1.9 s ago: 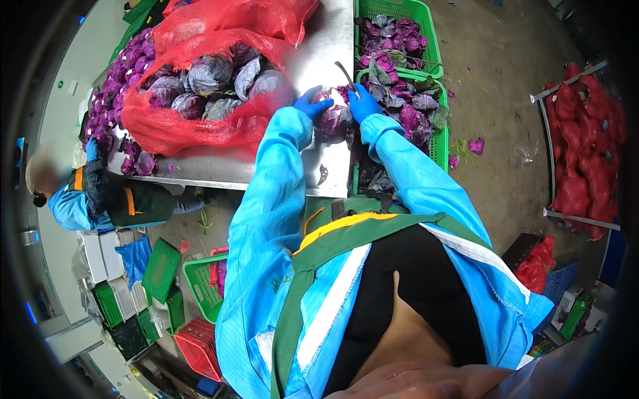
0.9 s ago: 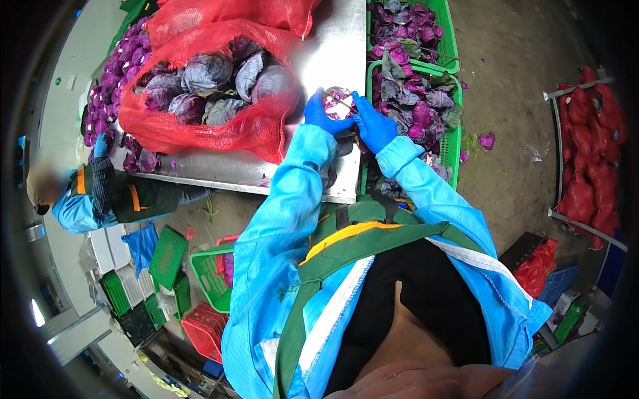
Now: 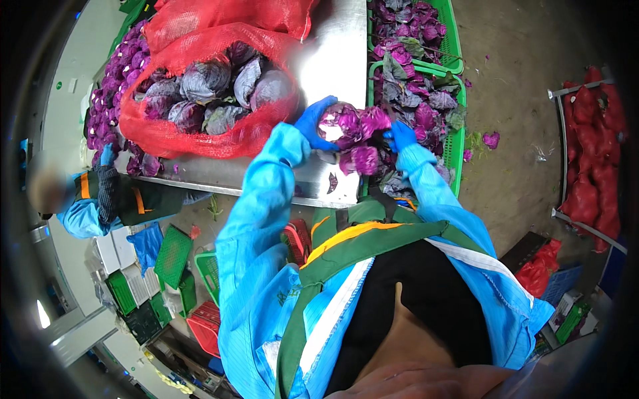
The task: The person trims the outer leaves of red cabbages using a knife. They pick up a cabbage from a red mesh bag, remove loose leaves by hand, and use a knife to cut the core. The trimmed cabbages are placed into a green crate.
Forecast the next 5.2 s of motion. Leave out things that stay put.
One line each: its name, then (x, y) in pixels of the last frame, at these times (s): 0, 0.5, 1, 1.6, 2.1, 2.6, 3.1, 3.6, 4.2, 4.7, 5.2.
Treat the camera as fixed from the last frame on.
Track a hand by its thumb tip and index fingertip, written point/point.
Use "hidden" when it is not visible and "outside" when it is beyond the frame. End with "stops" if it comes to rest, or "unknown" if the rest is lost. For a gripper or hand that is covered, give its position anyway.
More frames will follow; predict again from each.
red cabbage head: (339, 125) (348, 114) (345, 104) (355, 106) (349, 106) (356, 116) (346, 108) (345, 109) (357, 113) (364, 121) (363, 122)
curved-blade knife: (386, 130) (365, 99) (357, 86) (399, 105) (357, 106) (389, 81) (374, 81) (401, 99) (367, 110) (382, 78) (379, 104)
left hand: (335, 149)/(334, 99) (359, 130)/(322, 100) (363, 115)/(325, 94) (365, 120)/(335, 85) (366, 123)/(332, 91) (365, 135)/(345, 92) (365, 121)/(323, 106) (359, 123)/(323, 104) (373, 133)/(347, 94) (375, 145)/(350, 107) (372, 147)/(349, 103)
right hand: (392, 123)/(388, 122) (371, 117)/(374, 98) (362, 99)/(368, 87) (388, 108)/(395, 102) (363, 115)/(365, 92) (386, 86)/(388, 89) (369, 106)/(386, 80) (395, 110)/(398, 98) (377, 121)/(373, 93) (382, 92)/(385, 88) (375, 130)/(385, 105)

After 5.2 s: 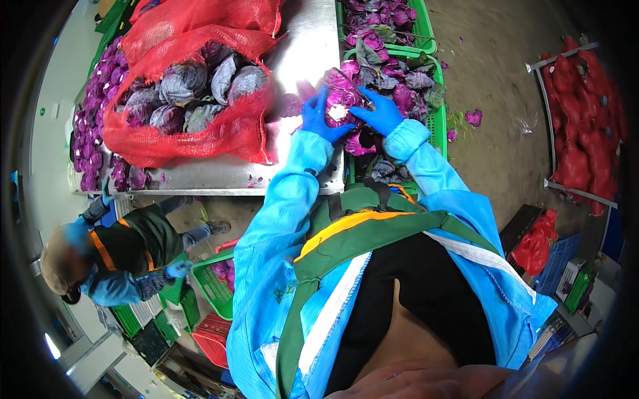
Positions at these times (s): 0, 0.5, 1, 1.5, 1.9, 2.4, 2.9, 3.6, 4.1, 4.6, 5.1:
red cabbage head: (340, 106) (347, 107) (343, 112) (334, 111) (335, 107) (335, 104) (327, 126) (330, 137) (331, 131) (338, 124) (332, 139)
curved-blade knife: (353, 87) (356, 87) (372, 86) (352, 101) (374, 91) (347, 84) (383, 80) (355, 102) (351, 107) (346, 112) (341, 117)
left hand: (352, 129)/(324, 89) (359, 126)/(336, 91) (354, 128)/(327, 97) (348, 125)/(316, 99) (350, 124)/(323, 91) (352, 119)/(322, 91) (339, 147)/(309, 116) (337, 134)/(315, 118) (337, 137)/(317, 112) (341, 149)/(337, 106) (338, 138)/(314, 124)
right hand: (353, 111)/(360, 87) (357, 107)/(360, 90) (370, 95)/(375, 87) (351, 111)/(351, 94) (369, 104)/(376, 89) (349, 104)/(353, 81) (374, 84)/(376, 83) (352, 107)/(354, 105) (344, 108)/(351, 107) (356, 114)/(372, 90) (345, 123)/(348, 116)

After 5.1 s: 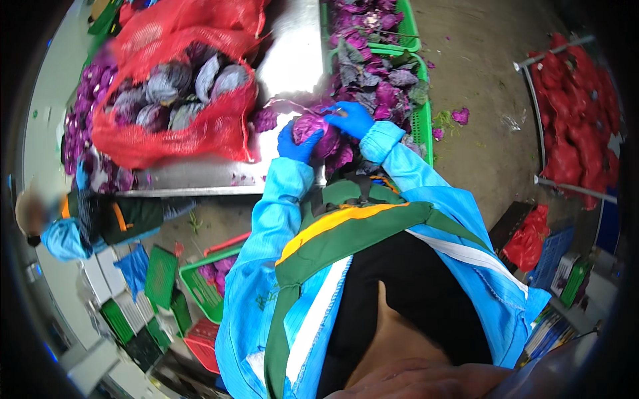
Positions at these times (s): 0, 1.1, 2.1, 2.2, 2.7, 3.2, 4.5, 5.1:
red cabbage head: (313, 136) (326, 125) (314, 114) (311, 112) (307, 120) (306, 118) (323, 127) (323, 131)
curved-blade knife: (321, 113) (355, 91) (422, 79) (392, 74) (366, 68) (333, 105) (332, 93) (328, 94)
left hand: (319, 134)/(296, 121) (334, 146)/(306, 108) (323, 118)/(325, 98) (339, 116)/(334, 98) (328, 141)/(313, 113) (302, 133)/(284, 118) (332, 144)/(303, 110) (327, 150)/(307, 108)
right hand: (325, 118)/(329, 112) (343, 105)/(346, 83) (407, 104)/(408, 85) (382, 94)/(379, 82) (347, 88)/(346, 83) (322, 128)/(328, 113) (336, 124)/(326, 95) (334, 116)/(330, 100)

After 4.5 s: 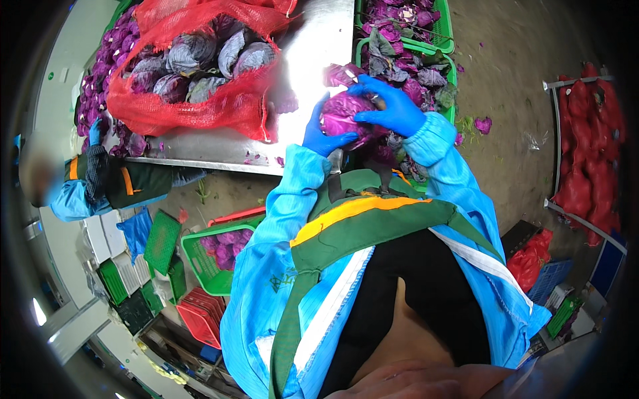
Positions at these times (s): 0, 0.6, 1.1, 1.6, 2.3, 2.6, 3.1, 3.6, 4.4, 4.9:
red cabbage head: (346, 119) (346, 122) (348, 133) (345, 130) (346, 140) (346, 137) (338, 118) (333, 110) (322, 100) (357, 111)
curved-blade knife: (361, 86) (357, 86) (358, 106) (368, 100) (377, 110) (372, 92) (376, 107) (388, 97) (392, 102) (388, 103)
left hand: (353, 137)/(328, 97) (347, 142)/(333, 96) (343, 152)/(337, 106) (326, 145)/(340, 106) unknown
right hand: (360, 118)/(354, 86) (360, 110)/(358, 93) (349, 121)/(344, 103) (365, 120)/(357, 89) (365, 125)/(365, 112) (366, 115)/(364, 109) (364, 124)/(366, 115) (380, 117)/(379, 105) (376, 128)/(378, 104) (371, 108)/(373, 102)

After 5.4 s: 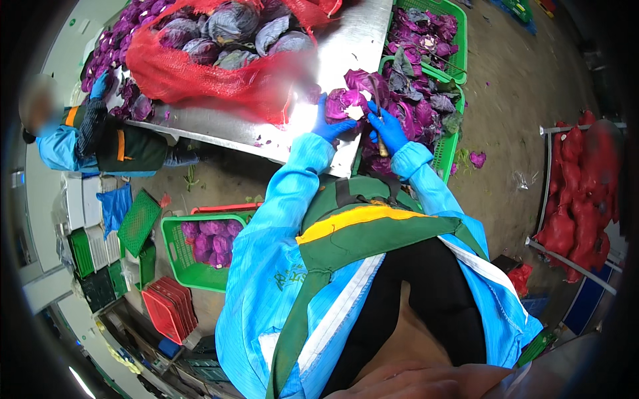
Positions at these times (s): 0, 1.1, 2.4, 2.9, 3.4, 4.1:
red cabbage head: (346, 109) (336, 126) (417, 112) (424, 113) (415, 101) (408, 110)
curved-blade knife: (378, 116) (373, 102) (458, 102) (466, 108) (452, 106) (440, 113)
left hand: (355, 123)/(329, 95) (343, 139)/(315, 114) (420, 130)/(413, 77) (423, 131)/(420, 78) (408, 118)/(403, 71) (396, 125)/(398, 82)
right hand: (369, 116)/(369, 105) (373, 109)/(372, 99) (454, 107)/(459, 88) (451, 103)/(452, 94) (435, 115)/(441, 95) (431, 122)/(437, 91)

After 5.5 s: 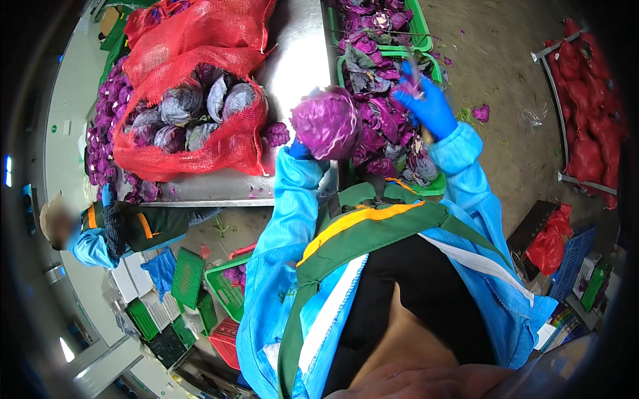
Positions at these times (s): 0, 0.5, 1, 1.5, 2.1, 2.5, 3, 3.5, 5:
red cabbage head: (327, 125) (338, 110) (344, 115) (349, 117) (342, 111) (344, 115) (342, 112) (345, 113) (349, 127)
curved-blade knife: (416, 87) (382, 94) (379, 102) (397, 103) (392, 93) (364, 109) (389, 103) (369, 96) (399, 111)
left hand: (315, 105)/(323, 89) (352, 129)/(309, 87) (370, 148)/(317, 89) (367, 150)/(319, 90) (327, 119)/(331, 100) (332, 112)/(343, 105) (336, 112)/(329, 102) (349, 115)/(326, 103) (321, 120)/(342, 114)
right hand: (395, 92)/(396, 82) (363, 119)/(371, 84) (369, 112)/(369, 86) (378, 112)/(379, 87) (376, 113)/(375, 95) (367, 129)/(367, 97) (380, 107)/(383, 87) (371, 112)/(369, 92) (389, 114)/(390, 109)

